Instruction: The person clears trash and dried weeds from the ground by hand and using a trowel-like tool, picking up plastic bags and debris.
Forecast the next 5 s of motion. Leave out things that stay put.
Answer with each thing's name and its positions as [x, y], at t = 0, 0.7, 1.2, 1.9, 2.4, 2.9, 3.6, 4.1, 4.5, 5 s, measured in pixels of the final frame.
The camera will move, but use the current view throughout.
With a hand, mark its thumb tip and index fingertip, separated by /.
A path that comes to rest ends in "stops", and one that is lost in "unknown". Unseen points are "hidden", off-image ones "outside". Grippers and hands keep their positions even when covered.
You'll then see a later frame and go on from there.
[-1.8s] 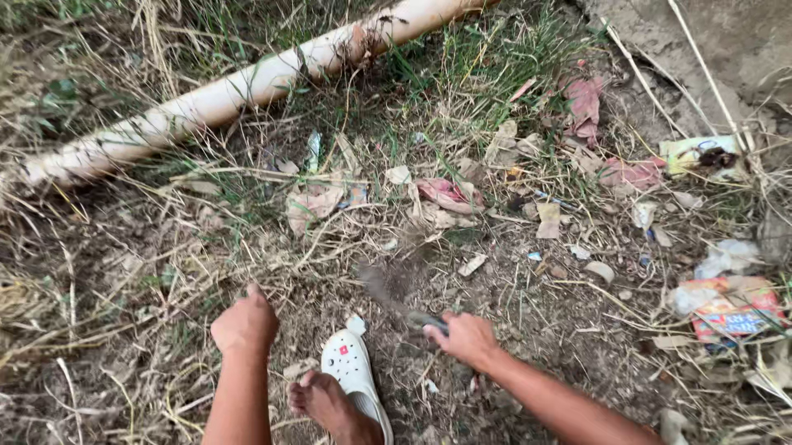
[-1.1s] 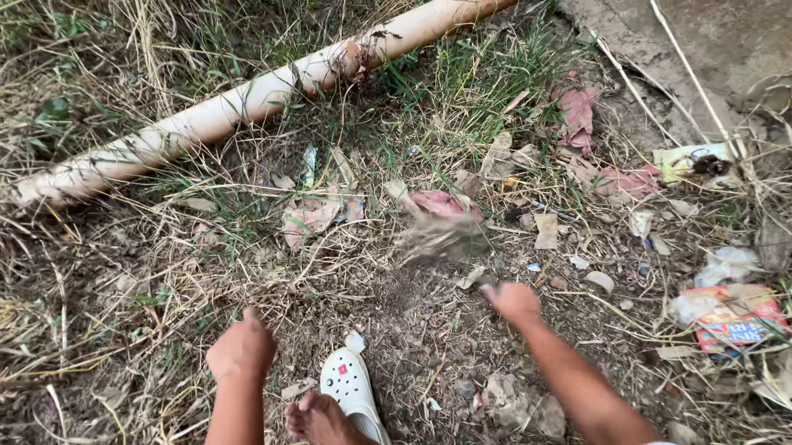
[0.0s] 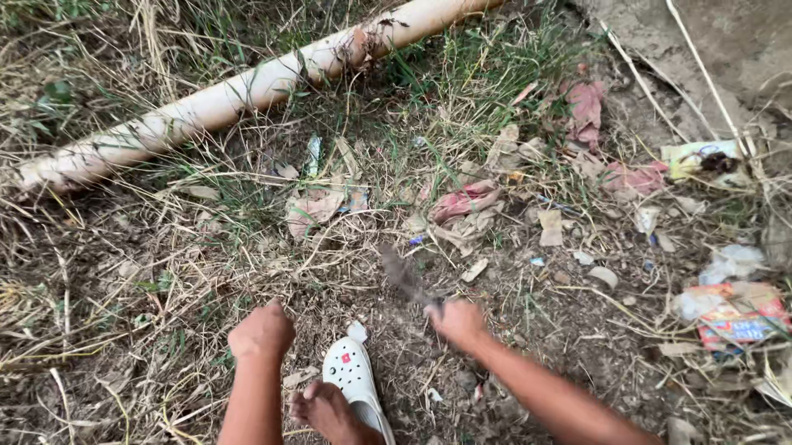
metal trowel with dark handle: [412, 287] [425, 280] [416, 286] [423, 299] [434, 279] [483, 237] [419, 256] [339, 330] [386, 261] [384, 249]
beige plastic bag: [468, 231] [468, 231] [468, 231] [468, 231] [468, 231] [473, 215] [476, 206] stops
left hand: [276, 315]/[274, 319] [266, 320]/[264, 320] [267, 313]/[263, 334] [261, 317]/[259, 327] [261, 316]/[260, 329] [267, 316]/[266, 336] [260, 329]/[258, 324] [250, 346]/[253, 347] [238, 362]/[231, 367] [250, 360]/[238, 354]
right hand: [429, 312]/[449, 313] [448, 299]/[474, 310] [432, 304]/[453, 314] [430, 306]/[451, 311] [452, 287]/[475, 301] [483, 250]/[497, 261] [433, 268]/[450, 275] [387, 346]/[401, 330] [410, 278]/[428, 280] [406, 269]/[423, 271]

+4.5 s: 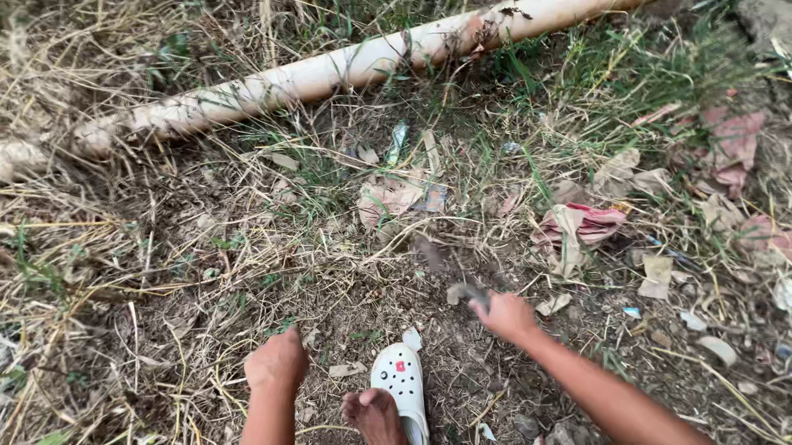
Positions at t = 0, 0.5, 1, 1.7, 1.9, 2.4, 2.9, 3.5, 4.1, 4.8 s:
metal trowel with dark handle: [450, 277] [451, 264] [449, 253] [448, 273] [436, 266] [450, 267] [437, 266] [450, 263] [467, 265] [377, 303]
left hand: [293, 347]/[284, 349] [304, 348]/[293, 338] [292, 336]/[287, 347] [287, 336]/[285, 343] [277, 346]/[283, 342] [275, 356]/[278, 350] [282, 354]/[282, 346] [293, 355]/[284, 346] [278, 347]/[283, 341] [286, 350]/[281, 340]
right hand: [474, 301]/[491, 307] [471, 290]/[487, 297] [469, 278]/[491, 300] [466, 293]/[478, 292] [462, 293]/[466, 295] [468, 288]/[472, 283] [442, 299]/[447, 293] [466, 284]/[470, 286] [486, 285]/[504, 279] [429, 316]/[449, 307]

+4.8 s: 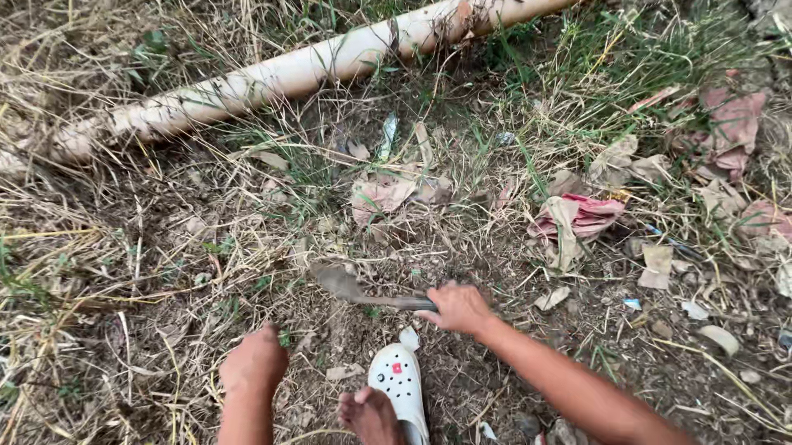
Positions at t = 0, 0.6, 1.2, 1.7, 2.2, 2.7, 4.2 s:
metal trowel with dark handle: [371, 297] [374, 285] [613, 271] [421, 261] [501, 270] [495, 289] [527, 307]
crumpled red-pink plastic bag: [582, 216] [582, 216] [628, 235] hidden hidden hidden [784, 276]
beige plastic bag: [562, 231] [562, 231] [594, 250] hidden hidden hidden [782, 379]
left hand: [279, 349]/[274, 339] [288, 345]/[278, 333] [280, 326]/[284, 318] [289, 339]/[283, 324] [292, 332]/[283, 325] [306, 329]/[299, 316] [355, 296]/[351, 275]
right hand: [425, 308]/[445, 299] [419, 306]/[439, 299] [605, 285]/[583, 296] [464, 281]/[468, 269] [500, 279]/[519, 281] [506, 297]/[517, 295] [556, 352]/[561, 357]

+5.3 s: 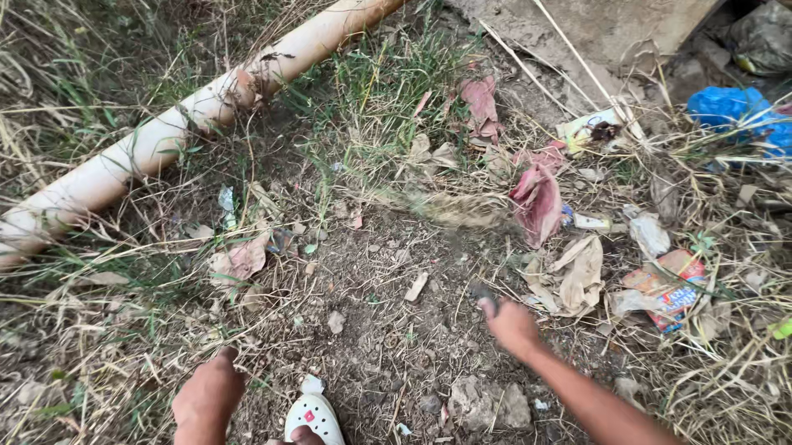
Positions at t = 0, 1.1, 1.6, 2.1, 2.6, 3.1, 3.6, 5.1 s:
metal trowel with dark handle: [478, 284] [595, 294] [660, 294] [628, 338] [479, 339] [682, 322] [483, 259] [373, 250]
crumpled red-pink plastic bag: [538, 201] [687, 207] [630, 203] [587, 232] stops
beige plastic bag: [573, 274] [573, 274] [645, 274] [677, 294] [583, 290] stops
orange and blue snack wrapper: [668, 289] [668, 289] [680, 283] [711, 288] [687, 282] [736, 296] [681, 305] [681, 305]
white plastic bag: [646, 232] [683, 245] [691, 233] [730, 246] [677, 246] stops
left hand: [241, 375]/[233, 351] [329, 297]/[318, 266] [325, 327]/[316, 297] [359, 330]/[354, 295] [394, 386]/[379, 344] [401, 363]/[392, 322] [317, 360]/[311, 317] [326, 331]/[311, 284]
right hand: [484, 300]/[496, 320] [591, 336]/[593, 337] [648, 307]/[661, 321] [635, 334]/[609, 345] [505, 360]/[518, 356] [679, 331]/[651, 336] [497, 268]/[493, 284] [405, 264]/[435, 265]

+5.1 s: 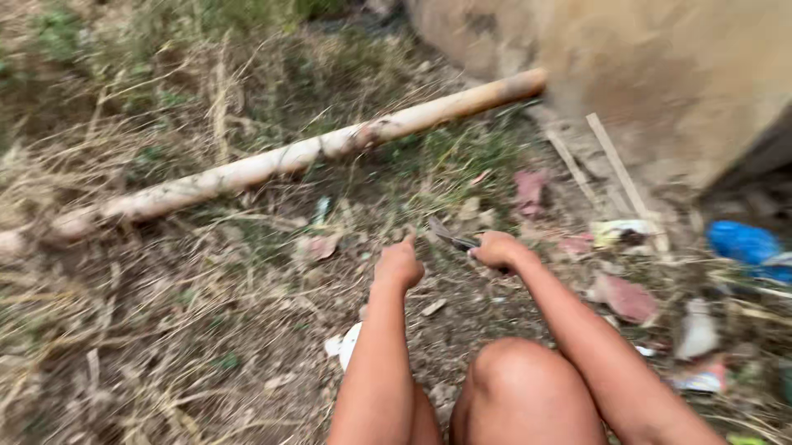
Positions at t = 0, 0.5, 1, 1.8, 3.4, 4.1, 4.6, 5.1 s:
metal trowel with dark handle: [453, 239] [550, 209] [507, 264] [562, 248] hidden [589, 301] [767, 397] [562, 245]
crumpled red-pink plastic bag: [625, 297] [625, 297] [625, 297] [625, 297] [767, 300] [770, 228] stops
orange and blue snack wrapper: [699, 377] [699, 377] [699, 377] [699, 377] [727, 373] [727, 344] stops
blue plastic bag: [747, 247] [747, 247] [747, 247] [747, 247] [790, 214] [781, 221] stops
left hand: [414, 265]/[413, 237] [435, 268]/[443, 243] [336, 247]/[339, 231] [383, 271]/[392, 266] [412, 266]/[416, 252] [430, 261]/[432, 254] [448, 257]/[451, 254] [388, 296]/[392, 283]
right hand: [472, 254]/[493, 262] [572, 235]/[584, 229] [520, 292]/[540, 297] [561, 264]/[572, 271] outside [586, 319]/[580, 333] [756, 410]/[744, 429] [570, 262]/[575, 272]

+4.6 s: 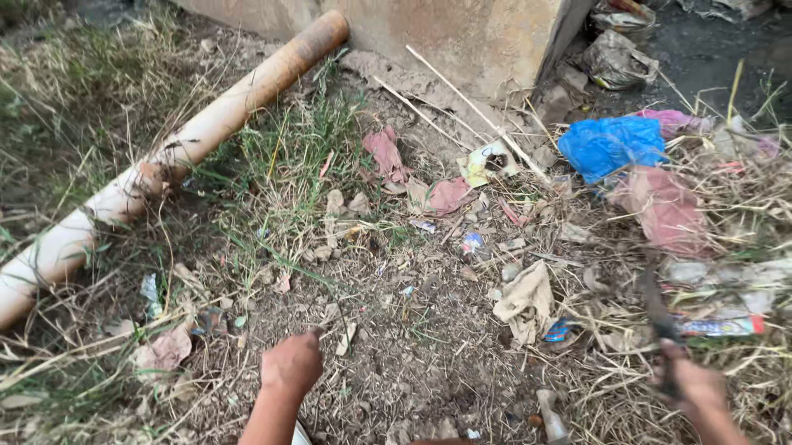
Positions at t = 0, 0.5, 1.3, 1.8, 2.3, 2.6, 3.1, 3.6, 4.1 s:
metal trowel with dark handle: [660, 319] [435, 244] [630, 245] [788, 291] [495, 213] [533, 211] [613, 196] [439, 282] [620, 285]
crumpled red-pink plastic bag: [666, 210] [666, 210] [682, 191] outside [741, 178] stops
beige plastic bag: [526, 300] [526, 300] [526, 300] [526, 300] [526, 300] [526, 300] [526, 300] [526, 300] [584, 293]
faded pink plastic bag: [441, 197] [441, 197] [663, 186] outside [706, 162] stops
white plastic bag: [688, 271] [688, 271] [696, 268] [702, 266] [686, 239] stops
blue plastic bag: [611, 146] [611, 146] [661, 147] outside outside stops
long pale dry stalk: [468, 103] [468, 103] [468, 103] [468, 103] [468, 103] [468, 103] [545, 77] [533, 87] [533, 87]
left hand: [314, 350]/[317, 339] [268, 421]/[269, 394] [279, 380]/[278, 357] [305, 354]/[304, 333] [262, 376]/[266, 355] [267, 375]/[263, 358] [276, 358]/[266, 349] [306, 332]/[304, 317] [300, 361]/[297, 341]
right hand: [658, 337]/[656, 359] [451, 262]/[460, 267] [625, 234]/[615, 247] outside/[771, 306] [506, 250]/[513, 252] [533, 221]/[545, 219] [590, 216]/[596, 220] [460, 316]/[454, 302] [640, 323]/[642, 308]

